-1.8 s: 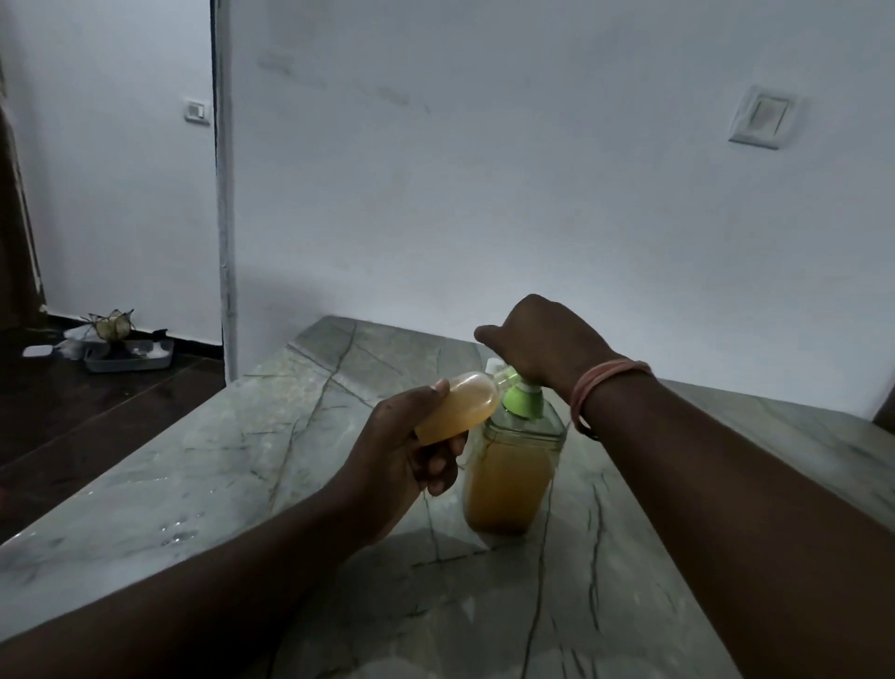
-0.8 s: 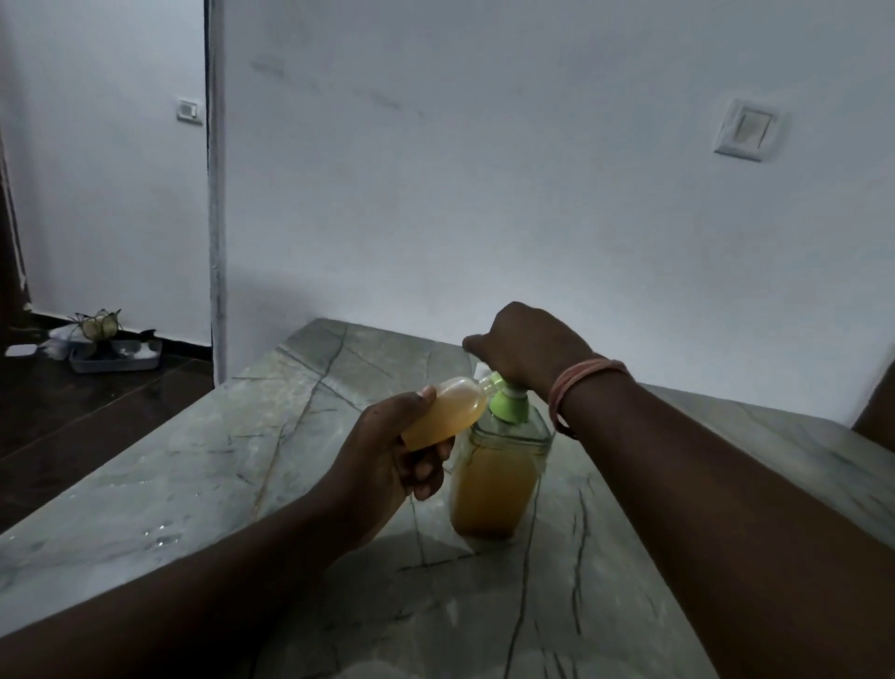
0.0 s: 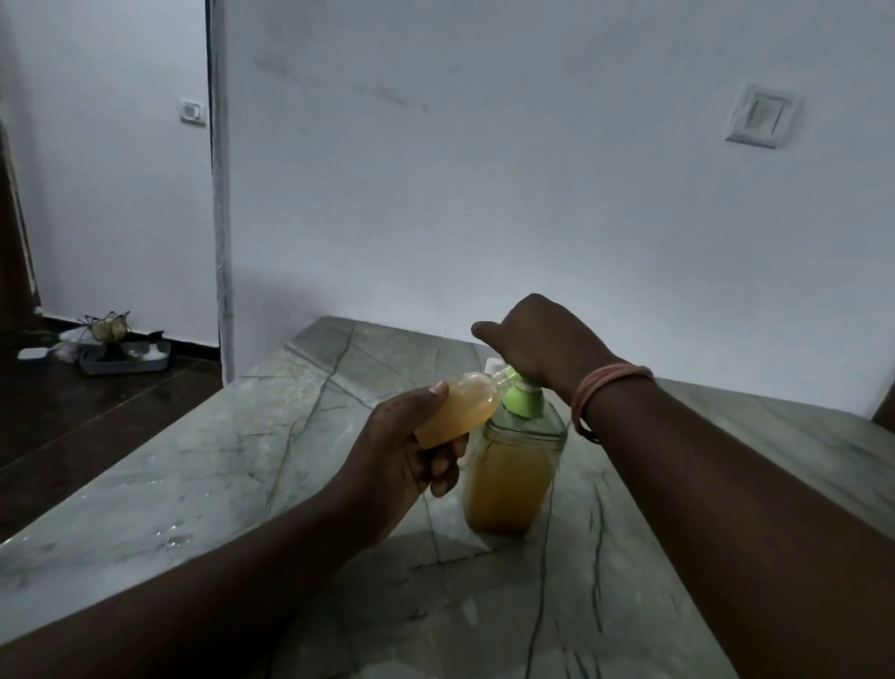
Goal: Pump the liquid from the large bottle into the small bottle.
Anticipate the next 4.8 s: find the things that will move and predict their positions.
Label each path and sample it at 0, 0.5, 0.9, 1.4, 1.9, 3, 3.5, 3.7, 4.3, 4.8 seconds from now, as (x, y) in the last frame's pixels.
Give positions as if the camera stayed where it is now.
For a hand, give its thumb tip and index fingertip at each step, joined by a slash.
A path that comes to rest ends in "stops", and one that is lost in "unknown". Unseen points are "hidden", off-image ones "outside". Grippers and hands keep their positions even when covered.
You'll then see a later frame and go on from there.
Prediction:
small oval bottle: (457, 409) (458, 410) (458, 408) (458, 408) (459, 409) (458, 411) (460, 411) (462, 409) (466, 415) (439, 387)
left hand: (444, 389)/(472, 415) (443, 390)/(467, 417) (443, 389)/(467, 418) (444, 390)/(467, 421) (444, 388)/(471, 420) (444, 391)/(464, 424) (445, 391)/(472, 420) (446, 393)/(478, 403) (444, 401)/(477, 402) (420, 384)/(449, 369)
right hand: (484, 323)/(520, 346) (485, 326)/(522, 348) (484, 320)/(518, 343) (482, 319)/(515, 342) (489, 320)/(520, 343) (481, 326)/(511, 350) (485, 326)/(511, 348) (486, 321)/(515, 337) (494, 323)/(522, 345) (525, 228)/(537, 300)

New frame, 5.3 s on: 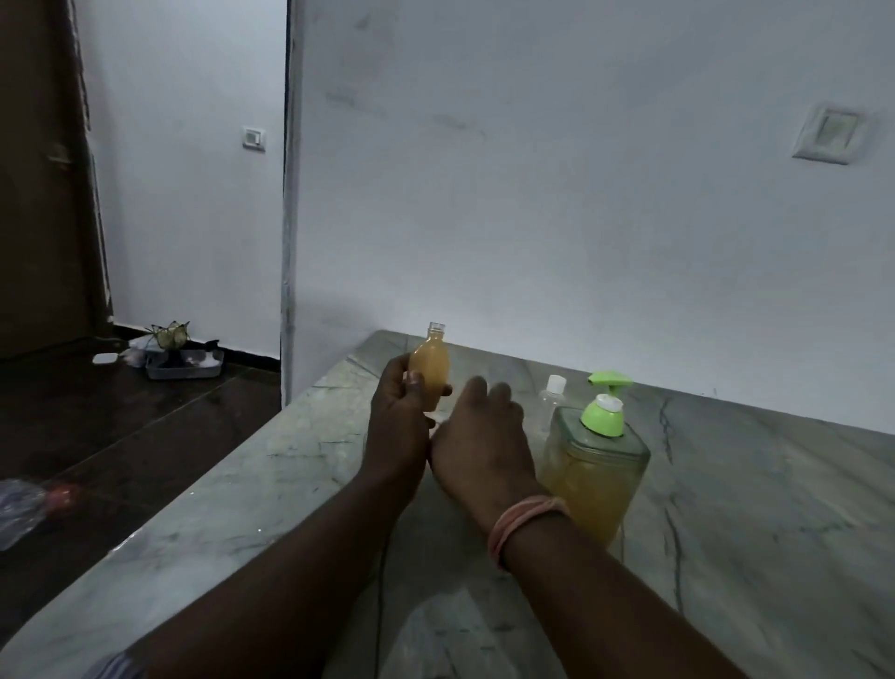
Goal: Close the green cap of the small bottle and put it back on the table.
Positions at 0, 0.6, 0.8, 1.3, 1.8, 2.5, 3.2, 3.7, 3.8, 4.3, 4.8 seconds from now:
small oval bottle: (428, 370) (442, 376) (468, 377) (500, 389) (491, 390) (483, 391) (483, 373) (496, 393) (496, 397) stops
green screw cap: hidden hidden (499, 276) (514, 334) (512, 340) (500, 343) (507, 346) (501, 366) stops
left hand: (413, 370)/(424, 354) (436, 374)/(445, 359) (470, 371)/(472, 360) (500, 385)/(502, 367) (488, 387)/(495, 368) (482, 389)/(488, 372) (500, 385)/(485, 340) (455, 412)/(444, 359) (445, 412)/(443, 362) (442, 414)/(441, 370) (464, 416)/(468, 371)
right hand: (442, 422)/(463, 390) (453, 313)/(435, 313) (482, 276)/(481, 275) (525, 326)/(500, 318) (508, 319)/(510, 319) (504, 339)/(492, 345) (490, 310)/(537, 342) (498, 349)/(500, 347) (499, 352)/(501, 350) (473, 324)/(496, 316) (556, 384)/(538, 364)

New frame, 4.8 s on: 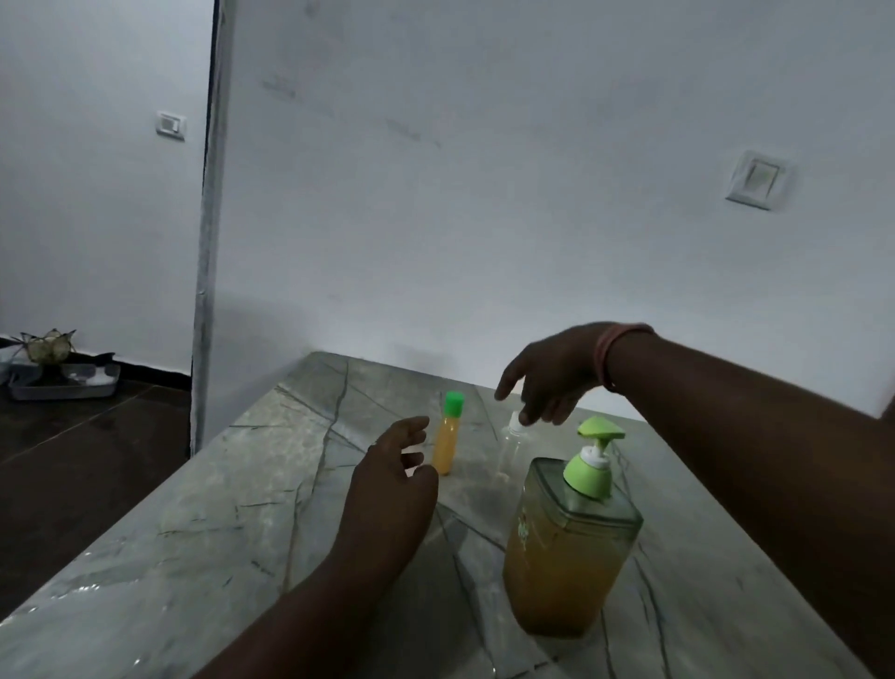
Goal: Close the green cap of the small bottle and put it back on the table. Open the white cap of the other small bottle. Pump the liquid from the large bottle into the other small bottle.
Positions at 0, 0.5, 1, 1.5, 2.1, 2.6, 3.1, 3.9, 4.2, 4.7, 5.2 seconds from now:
small clear flat bottle: (510, 455) (488, 433) (450, 460) (438, 460) (353, 413) (379, 416) (479, 452) (520, 475) (497, 458) (517, 468) (523, 474)
white screw cap: (519, 420) (499, 391) (479, 410) (450, 431) (423, 450) hidden hidden hidden hidden hidden hidden
left hand: (424, 466)/(428, 412) (513, 452)/(466, 396) (494, 465)/(479, 475) (483, 461)/(473, 454) (393, 411)/(384, 408) (415, 419)/(404, 416) (501, 474)/(505, 452) (570, 492)/(557, 455) (526, 480)/(529, 448) (555, 483)/(549, 456) (545, 470)/(557, 463)
right hand: (524, 424)/(502, 400) (475, 378)/(527, 400) (496, 440)/(460, 412) (440, 417)/(446, 386) (416, 462)/(412, 466) (411, 501)/(423, 485) (576, 310)/(564, 369) (532, 366)/(527, 406) (532, 370)/(538, 411) (530, 373)/(530, 404) (536, 382)/(538, 405)

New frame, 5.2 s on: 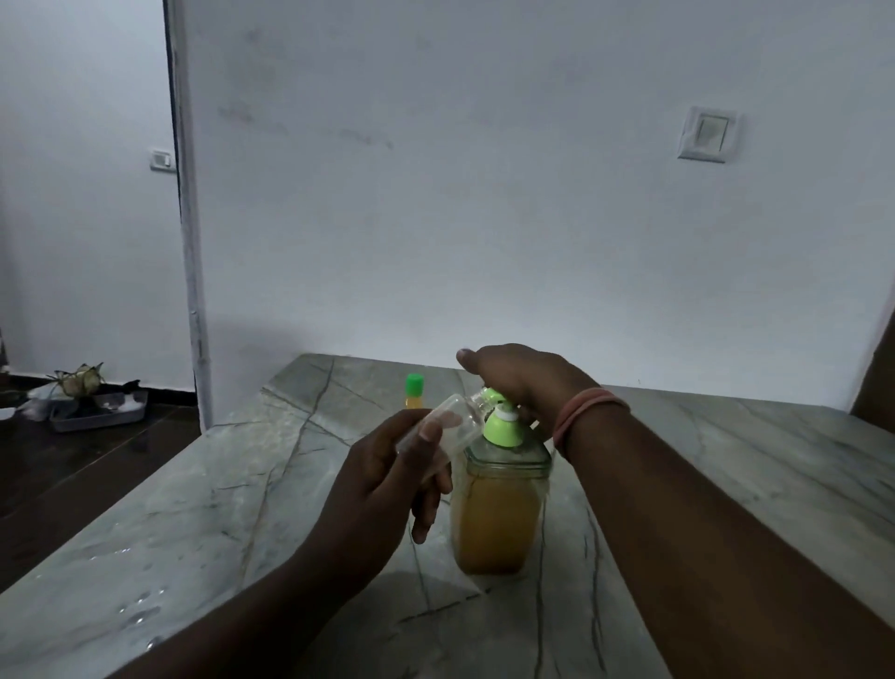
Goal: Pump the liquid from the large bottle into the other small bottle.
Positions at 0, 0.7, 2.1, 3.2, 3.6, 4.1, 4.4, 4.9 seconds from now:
left hand: (434, 421)/(462, 418) (409, 414)/(456, 419) stops
right hand: (460, 351)/(473, 374) (460, 349)/(475, 363) (452, 343)/(475, 363) (460, 339)/(470, 364) (457, 328)/(474, 365) (475, 327)/(478, 375) (480, 342)/(478, 344) (459, 327)/(480, 354)

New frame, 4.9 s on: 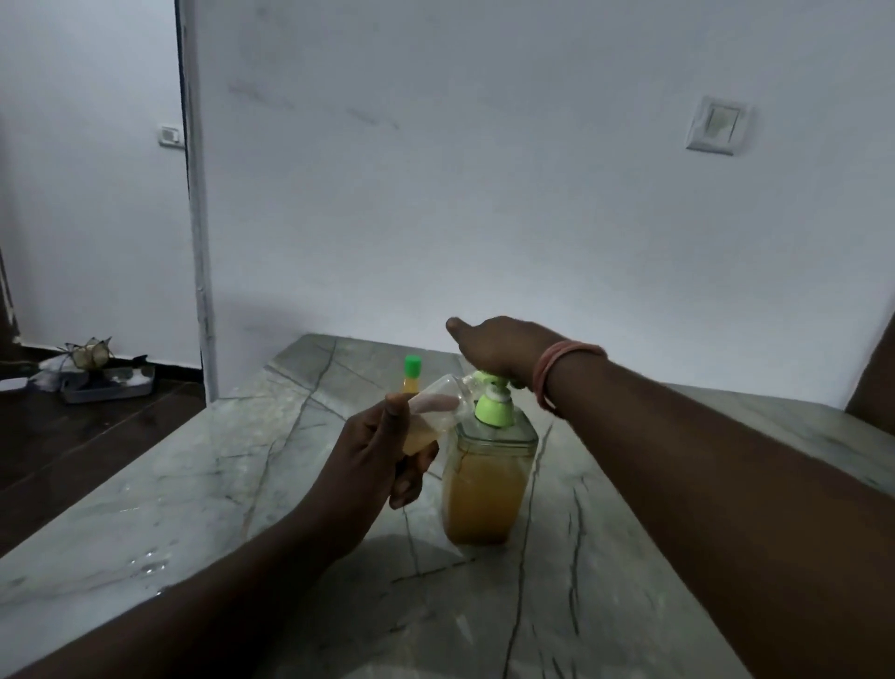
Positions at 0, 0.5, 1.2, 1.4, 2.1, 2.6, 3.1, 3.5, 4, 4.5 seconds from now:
left hand: (398, 387)/(456, 394) (398, 390)/(455, 395) (384, 390)/(453, 400) (388, 392)/(458, 396) (387, 392)/(455, 402) (385, 393)/(450, 397) (384, 392)/(455, 404) (394, 394)/(453, 394) (409, 404)/(453, 394) (396, 393)/(462, 407)
right hand: (454, 310)/(475, 338) (444, 313)/(473, 339) (456, 320)/(466, 366) (447, 318)/(468, 350) (456, 320)/(468, 357) (456, 325)/(467, 358) (459, 336)/(467, 366) (449, 321)/(462, 358) (450, 319)/(461, 361) (444, 323)/(461, 363)

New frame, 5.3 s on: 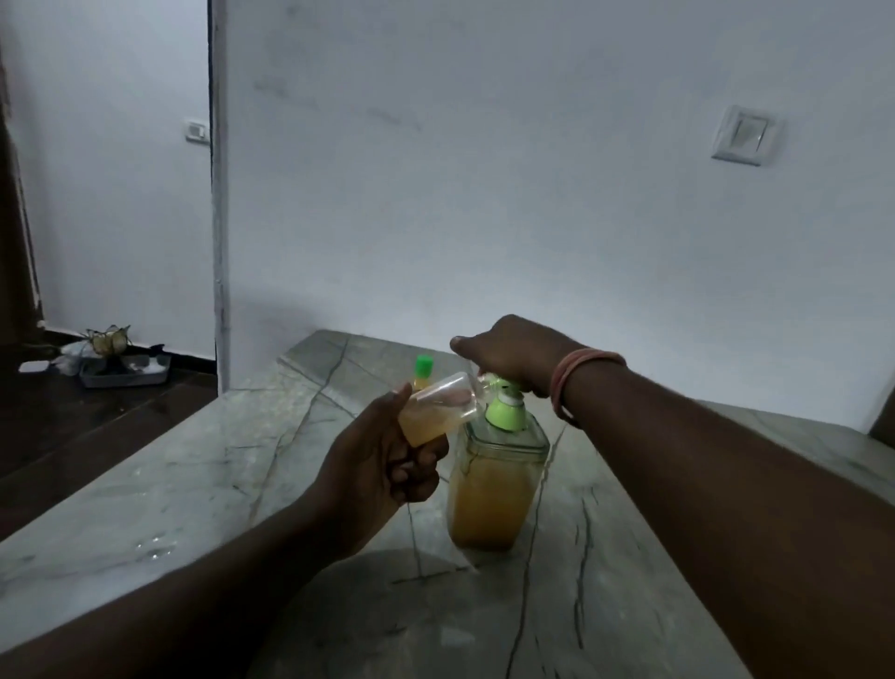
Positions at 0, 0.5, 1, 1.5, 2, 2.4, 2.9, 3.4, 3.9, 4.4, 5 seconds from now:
left hand: (409, 389)/(464, 402) (416, 394)/(457, 410) (424, 401)/(463, 413) (421, 397)/(460, 409) stops

